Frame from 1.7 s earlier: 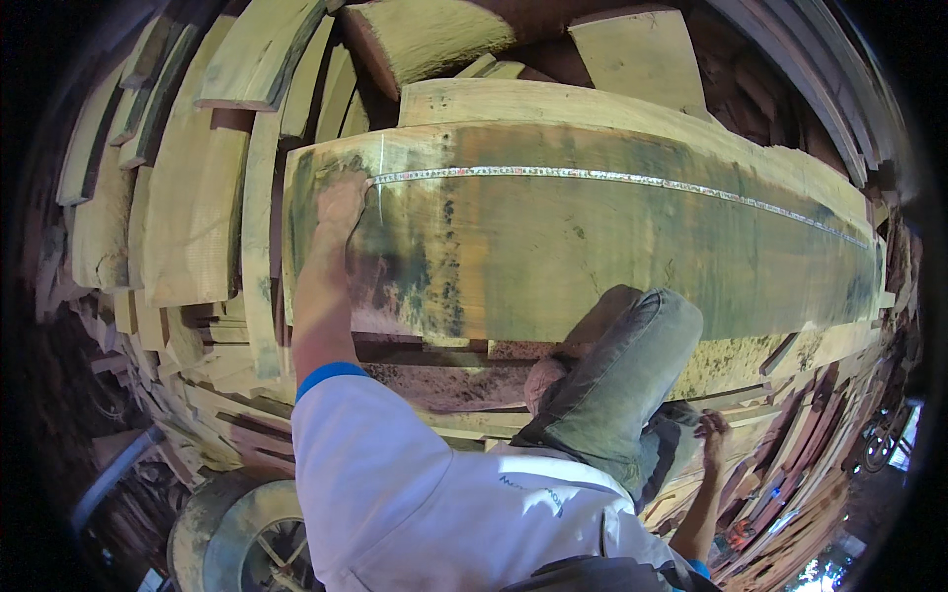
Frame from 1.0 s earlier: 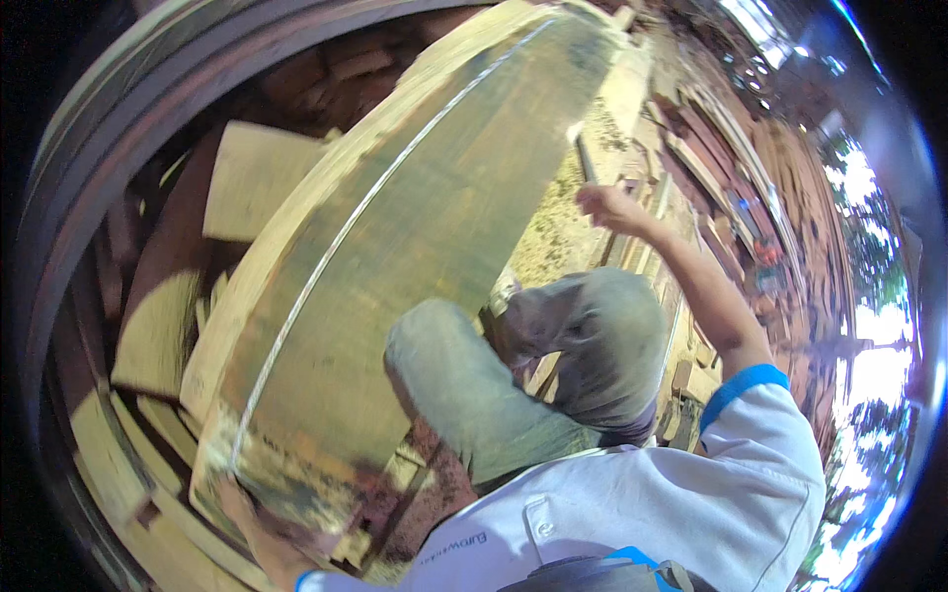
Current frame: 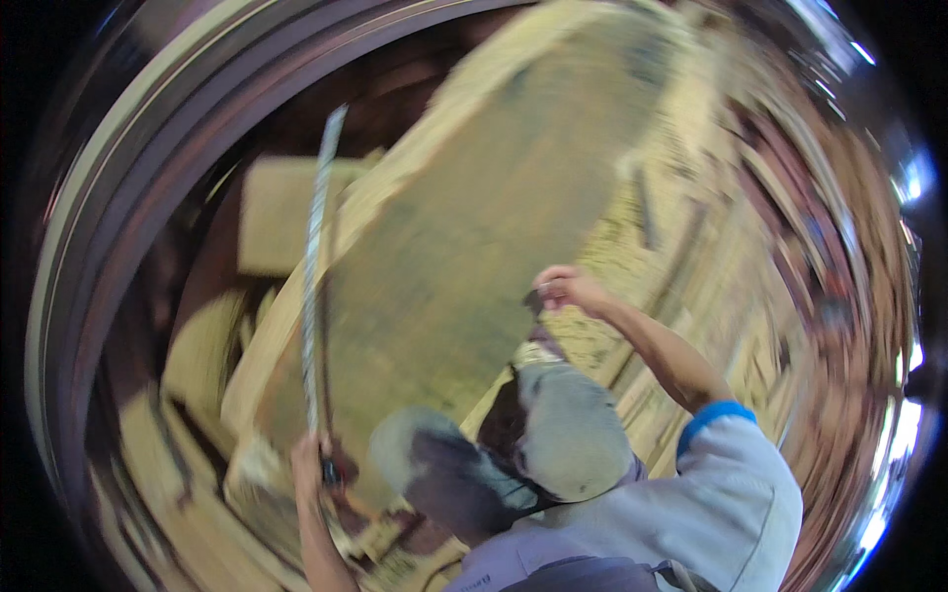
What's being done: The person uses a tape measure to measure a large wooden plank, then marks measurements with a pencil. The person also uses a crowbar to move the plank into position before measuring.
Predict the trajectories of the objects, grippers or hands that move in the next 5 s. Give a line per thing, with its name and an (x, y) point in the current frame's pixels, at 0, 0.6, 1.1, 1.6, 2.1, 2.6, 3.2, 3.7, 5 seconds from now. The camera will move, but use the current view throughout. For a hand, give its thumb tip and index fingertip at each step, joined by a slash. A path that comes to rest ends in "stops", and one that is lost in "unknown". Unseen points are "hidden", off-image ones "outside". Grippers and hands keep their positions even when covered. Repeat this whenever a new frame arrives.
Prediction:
red and black tape measure: (326, 466) (365, 535) (390, 531) (321, 541) (274, 507) (274, 509) (275, 502) (266, 491) (253, 495)
small white chalk piece: (539, 290) hidden hidden hidden hidden hidden hidden hidden (378, 253)
left hand: (313, 433)/(326, 449) (346, 486)/(370, 500) (366, 495)/(389, 502) (308, 510)/(312, 508) (261, 477)/(266, 481) (256, 480)/(264, 486) (260, 477)/(264, 484) (253, 469)/(256, 477) (249, 475)/(249, 481)
right hand: (545, 288)/(539, 288) (376, 179)/(366, 198) (351, 159)/(348, 171) (353, 191)/(352, 199) (332, 269)/(333, 273) (342, 274)/(342, 279) (339, 285)/(347, 288) (336, 296)/(346, 303) (376, 253)/(381, 253)

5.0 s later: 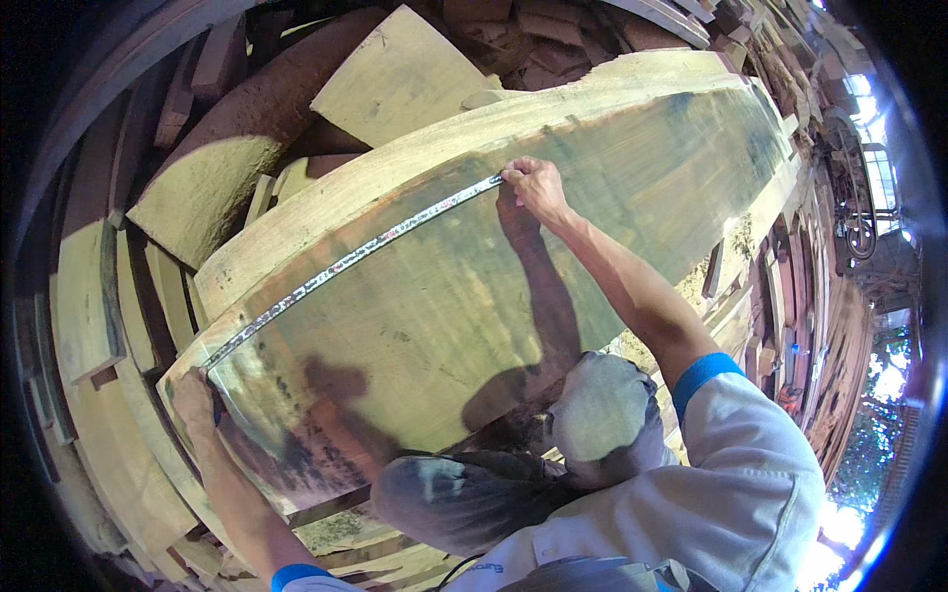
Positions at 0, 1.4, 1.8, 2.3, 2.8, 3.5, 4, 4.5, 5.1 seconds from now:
red and black tape measure: (212, 408) (376, 308) (423, 269) (432, 271) (432, 268) (427, 267) (409, 279) (456, 250) (449, 253)
small white chalk piece: (505, 173) hidden (694, 264) (695, 211) (688, 221) (685, 219) (686, 200) (646, 119) (607, 128)
left hand: (200, 370)/(197, 377) (393, 257)/(379, 278) (440, 219)/(422, 237) (444, 226)/(425, 239) (436, 234)/(429, 237) (427, 240)/(429, 233) (404, 255)/(408, 239) stops
right hand: (506, 172)/(506, 175) (688, 319)/(686, 320) (702, 254)/(700, 256) (696, 215)/(692, 211) (692, 221)/(687, 220) (690, 220)/(686, 219) (690, 201)/(683, 200) (650, 121)/(645, 117) (620, 141)/(610, 131)

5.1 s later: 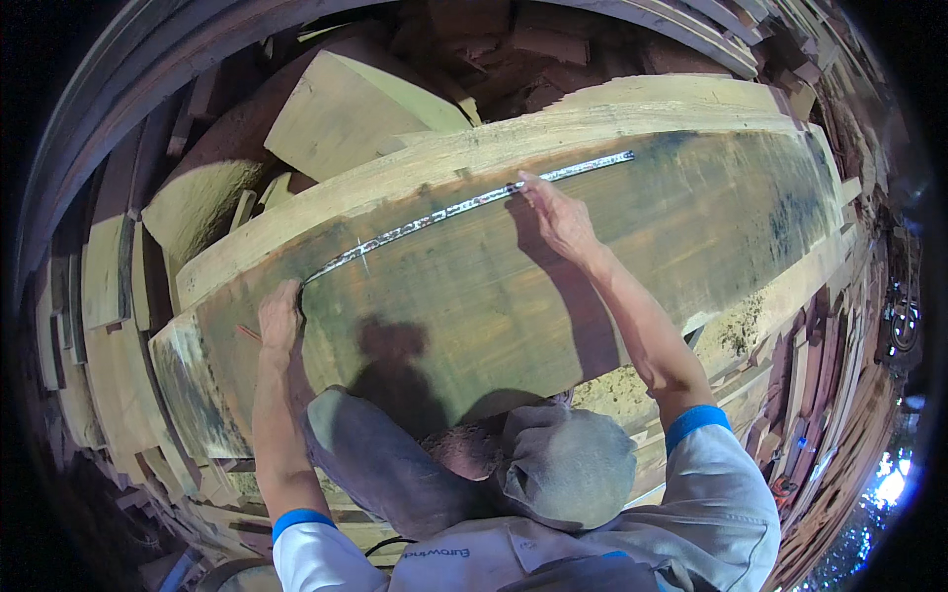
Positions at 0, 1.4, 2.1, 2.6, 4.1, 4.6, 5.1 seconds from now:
red and black tape measure: (295, 314) (315, 305) (328, 304) (330, 295) (335, 283) (314, 293) (316, 290)
small white chalk piece: (521, 181) (531, 257) (474, 194) (486, 199) (664, 141) (669, 156) (678, 190)
left hand: (293, 298)/(299, 287) (319, 275)/(322, 273) (339, 260)/(331, 265) (346, 249)/(334, 257) (335, 253)/(322, 261) stops
right hand: (536, 198)/(528, 184) (545, 270)/(535, 259) (485, 218)/(477, 195) (504, 218)/(495, 203) (664, 140)/(662, 139) (669, 156)/(668, 158) (679, 191)/(680, 196)

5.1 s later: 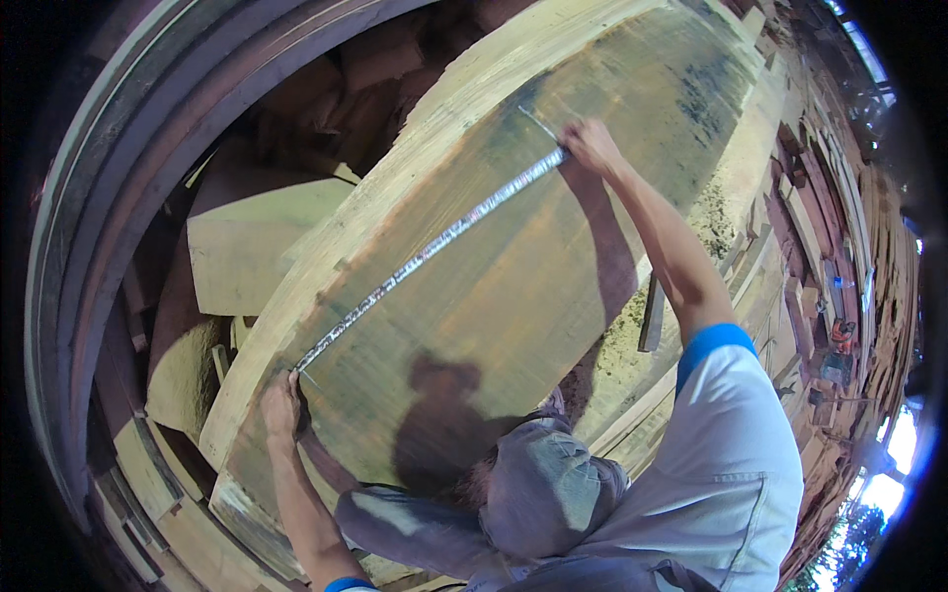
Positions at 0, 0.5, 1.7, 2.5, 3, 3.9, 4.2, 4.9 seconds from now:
red and black tape measure: (298, 414) (308, 417) (462, 353) (445, 331) (522, 228) (519, 204) (518, 206) (514, 215)
small white chalk piece: (564, 138) hidden hidden (741, 245) (679, 138) (706, 108) (699, 70) (655, 31)
left hand: (294, 374)/(288, 384) (302, 378)/(299, 386) (449, 271)/(462, 291) (448, 263)/(445, 279) (519, 175)/(506, 198) (520, 163)/(504, 181) (513, 168)/(499, 183) (508, 174)/(495, 194)
right hand: (565, 139)/(572, 141) (606, 351)/(599, 348) (622, 507)/(603, 499) (747, 247)/(743, 243) (683, 138)/(679, 137) (706, 107)/(703, 106) (698, 70)/(695, 69) (654, 32)/(653, 35)

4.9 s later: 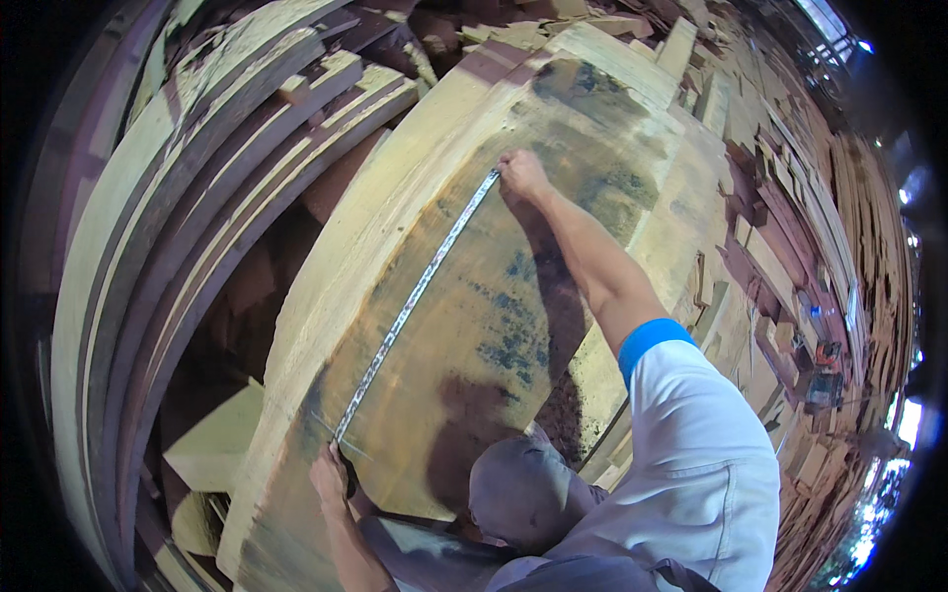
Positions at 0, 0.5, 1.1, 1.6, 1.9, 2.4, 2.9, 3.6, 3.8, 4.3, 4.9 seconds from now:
red and black tape measure: (344, 477) (338, 478) (355, 446) (500, 339) (503, 347) (507, 346) (507, 338) (376, 589) stops
small white chalk piece: (501, 163) (495, 161) hidden hidden hidden hidden hidden (628, 226) (527, 164) (470, 154) (581, 216)
left hand: (333, 444)/(332, 454) (330, 445)/(330, 454) (355, 401)/(353, 411) (506, 284)/(504, 309) (508, 292)/(502, 314) (511, 292)/(505, 310) (493, 281)/(499, 301) (329, 565)/(347, 568) (339, 572)/(354, 570) stops
right hand: (498, 168)/(500, 168) (496, 170)/(500, 176) (653, 317)/(653, 317) (626, 319)/(629, 318) (628, 319)/(630, 318) (628, 319)/(631, 318) (628, 320)/(632, 318) (627, 229)/(627, 227) (532, 167)/(529, 160) (470, 156)/(472, 155) (587, 215)/(584, 216)

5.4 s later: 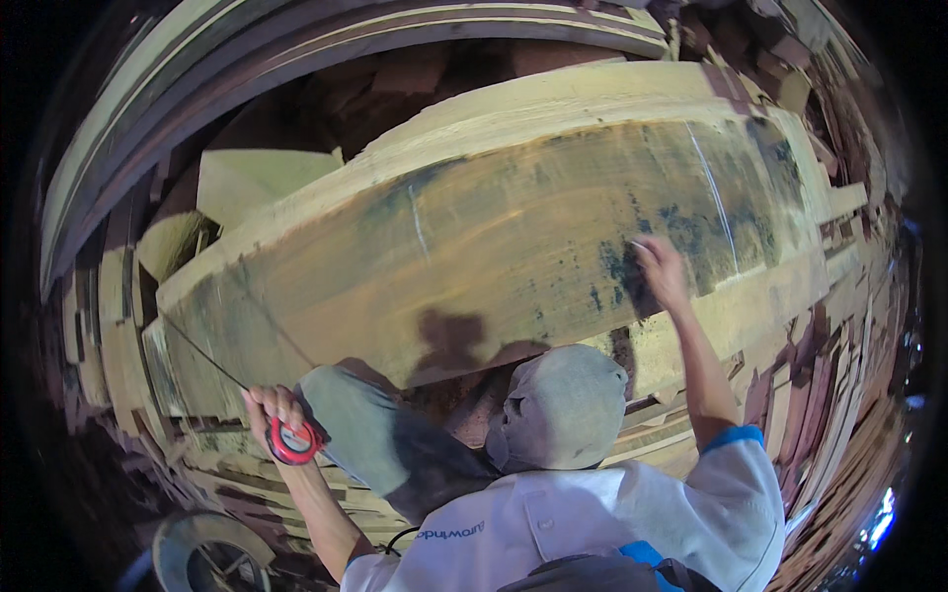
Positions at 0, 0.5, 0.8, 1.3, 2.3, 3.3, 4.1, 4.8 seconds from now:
red and black tape measure: (292, 440) (310, 537) (304, 528) (294, 495) (230, 513) (231, 510) (312, 454) (291, 439)
small white chalk piece: (637, 246) (414, 165) (435, 240) (444, 304) (234, 263) (282, 418) (282, 370) (172, 355)
left hand: (243, 394)/(259, 399) (242, 509)/(259, 512) (236, 499)/(250, 500) (230, 474)/(241, 473) (219, 524)/(223, 518) (220, 514)/(225, 513) (300, 442)/(302, 437) (275, 444)/(284, 437)
right hand: (639, 251)/(637, 245) (415, 169)/(415, 167) (444, 248)/(442, 245) (456, 309)/(445, 303) (232, 270)/(235, 267) (284, 421)/(282, 417) (283, 374)/(285, 370) (172, 358)/(175, 353)

